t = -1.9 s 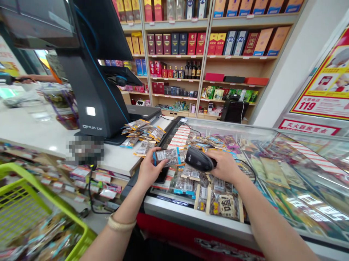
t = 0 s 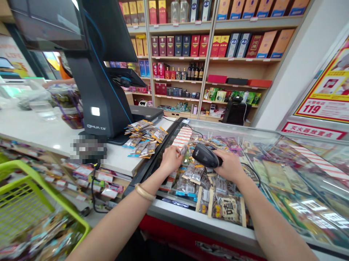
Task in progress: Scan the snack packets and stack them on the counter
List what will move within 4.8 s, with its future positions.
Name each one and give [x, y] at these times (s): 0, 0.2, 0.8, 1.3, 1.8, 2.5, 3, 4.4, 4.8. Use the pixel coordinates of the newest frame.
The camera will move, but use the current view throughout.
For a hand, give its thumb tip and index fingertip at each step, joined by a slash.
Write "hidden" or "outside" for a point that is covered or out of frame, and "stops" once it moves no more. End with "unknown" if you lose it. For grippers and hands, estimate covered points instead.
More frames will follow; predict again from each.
orange-edged snack packet: [184, 154] [180, 148] [172, 142] [139, 143] [142, 145] [142, 145] hidden hidden hidden
cream-edged snack packet: [194, 173] [194, 173] [194, 173] [194, 173] [194, 173] [179, 161] [170, 149] [130, 144] [131, 143]
left hand: [182, 156]/[179, 155] [175, 149]/[174, 148] [166, 143]/[162, 136] [141, 145]/[136, 139] [188, 166]/[182, 162] [178, 163]/[174, 161] [176, 156]/[173, 152] [124, 149]/[124, 145] [161, 153]/[161, 147]

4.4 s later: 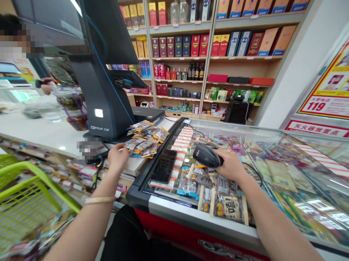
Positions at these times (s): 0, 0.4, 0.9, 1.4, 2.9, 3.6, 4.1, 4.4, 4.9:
black handheld barcode scanner: [207, 156] [211, 150] [213, 149] [212, 149] [204, 157] [207, 154] stops
orange-edged snack packet: hidden [202, 160] [200, 158] [189, 152] [182, 146] [141, 139] [140, 136] hidden hidden
left hand: [127, 149]/[127, 145] [163, 153]/[163, 147] [198, 160]/[197, 152] [184, 161]/[189, 147] [181, 151]/[179, 150] [135, 137]/[136, 138] [135, 138]/[133, 133] [162, 142]/[163, 138] [195, 169]/[194, 164]
right hand: [216, 164]/[209, 155] [215, 159]/[213, 151] [216, 157]/[215, 149] [216, 157]/[214, 149] [213, 164]/[207, 158] [215, 162]/[209, 156] stops

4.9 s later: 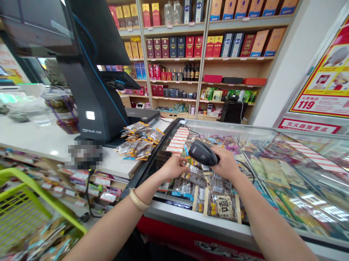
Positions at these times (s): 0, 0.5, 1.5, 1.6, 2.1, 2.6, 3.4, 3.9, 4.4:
cream-edged snack packet: [195, 176] [173, 151] [127, 147] [124, 146] [120, 145] [120, 145] [120, 145] hidden hidden
blue-edged snack packet: [182, 187] [182, 187] [182, 187] [182, 187] [182, 187] [183, 183] [173, 153] [128, 145] [117, 147]
left hand: [190, 170]/[189, 165] [166, 147]/[164, 146] unknown

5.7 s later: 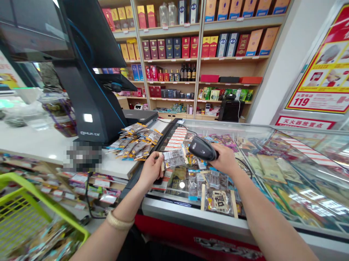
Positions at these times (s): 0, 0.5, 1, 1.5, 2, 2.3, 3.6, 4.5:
black handheld barcode scanner: [203, 149] [198, 156] [199, 155] [201, 153] [200, 151] [203, 147] [214, 184] [226, 190]
cream-edged snack packet: [174, 158] [169, 157] [123, 145] [123, 144] hidden hidden hidden hidden
cream snack packet with large black character: [219, 200] [219, 200] [219, 200] [219, 200] [219, 200] [199, 182] [170, 171] [110, 151]
left hand: [165, 154]/[163, 159] [162, 153]/[159, 157] [126, 149]/[118, 150] [133, 150]/[126, 150] [210, 204]/[210, 183] [189, 178]/[193, 176] [164, 172]/[166, 174] [115, 146]/[111, 148]
right hand: [208, 157]/[204, 150] [207, 163]/[201, 159] [209, 162]/[201, 156] [209, 160]/[203, 154] [208, 159]/[203, 153] [211, 156]/[206, 149] [233, 202]/[220, 186] [244, 202]/[232, 188]

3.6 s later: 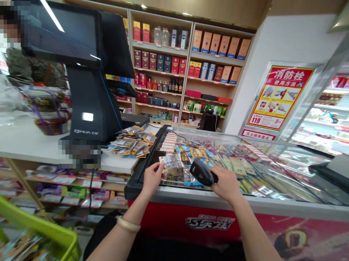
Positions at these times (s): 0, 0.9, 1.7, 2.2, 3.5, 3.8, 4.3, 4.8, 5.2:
black handheld barcode scanner: [202, 173] [210, 176] [243, 177] [234, 169] [210, 150] [206, 152] stops
cream snack packet with large black character: [172, 162] [117, 148] hidden hidden hidden hidden hidden hidden hidden
clear snack packet with white label: hidden hidden hidden [204, 171] [181, 142] [183, 145] [176, 139] [146, 138] [146, 139]
left hand: [166, 164]/[165, 168] [118, 144]/[116, 145] [226, 197]/[230, 184] [199, 177]/[204, 171] [182, 146]/[178, 143] [183, 145]/[180, 145] [173, 138]/[172, 140] [148, 140]/[146, 140] [143, 141]/[143, 140]
right hand: [215, 182]/[206, 173] [221, 182]/[214, 174] [245, 184]/[244, 176] [238, 175]/[235, 170] [210, 154]/[211, 152] [210, 156]/[206, 152] [209, 156]/[207, 153] [209, 157]/[208, 155] [208, 156]/[208, 156]

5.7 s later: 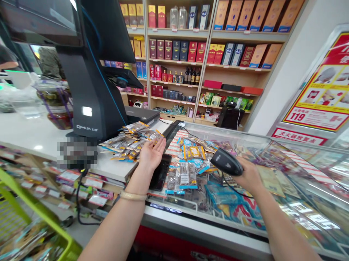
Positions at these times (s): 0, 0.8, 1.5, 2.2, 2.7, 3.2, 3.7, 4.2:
black handheld barcode scanner: [226, 162] [224, 164] [216, 169] [217, 169] [218, 169] [218, 167] [220, 165] [216, 165]
blue-edged snack packet: [187, 175] [190, 184] [194, 155] [155, 137] [145, 135] hidden hidden hidden
cream-edged snack packet: hidden hidden [188, 173] [188, 173] [188, 173] [190, 173] [185, 154] [185, 141]
left hand: [155, 142]/[157, 137] [188, 177]/[186, 169] [190, 156]/[185, 158] [151, 138]/[148, 141] [150, 138]/[146, 138] [189, 179]/[185, 171] [180, 149]/[179, 151] [187, 152]/[180, 152]
right hand: [229, 168]/[227, 164] [227, 170]/[224, 163] [221, 175]/[216, 168] [223, 175]/[217, 168] [224, 174]/[217, 166] [223, 173]/[219, 167] [222, 171]/[220, 165] [219, 172]/[217, 168]

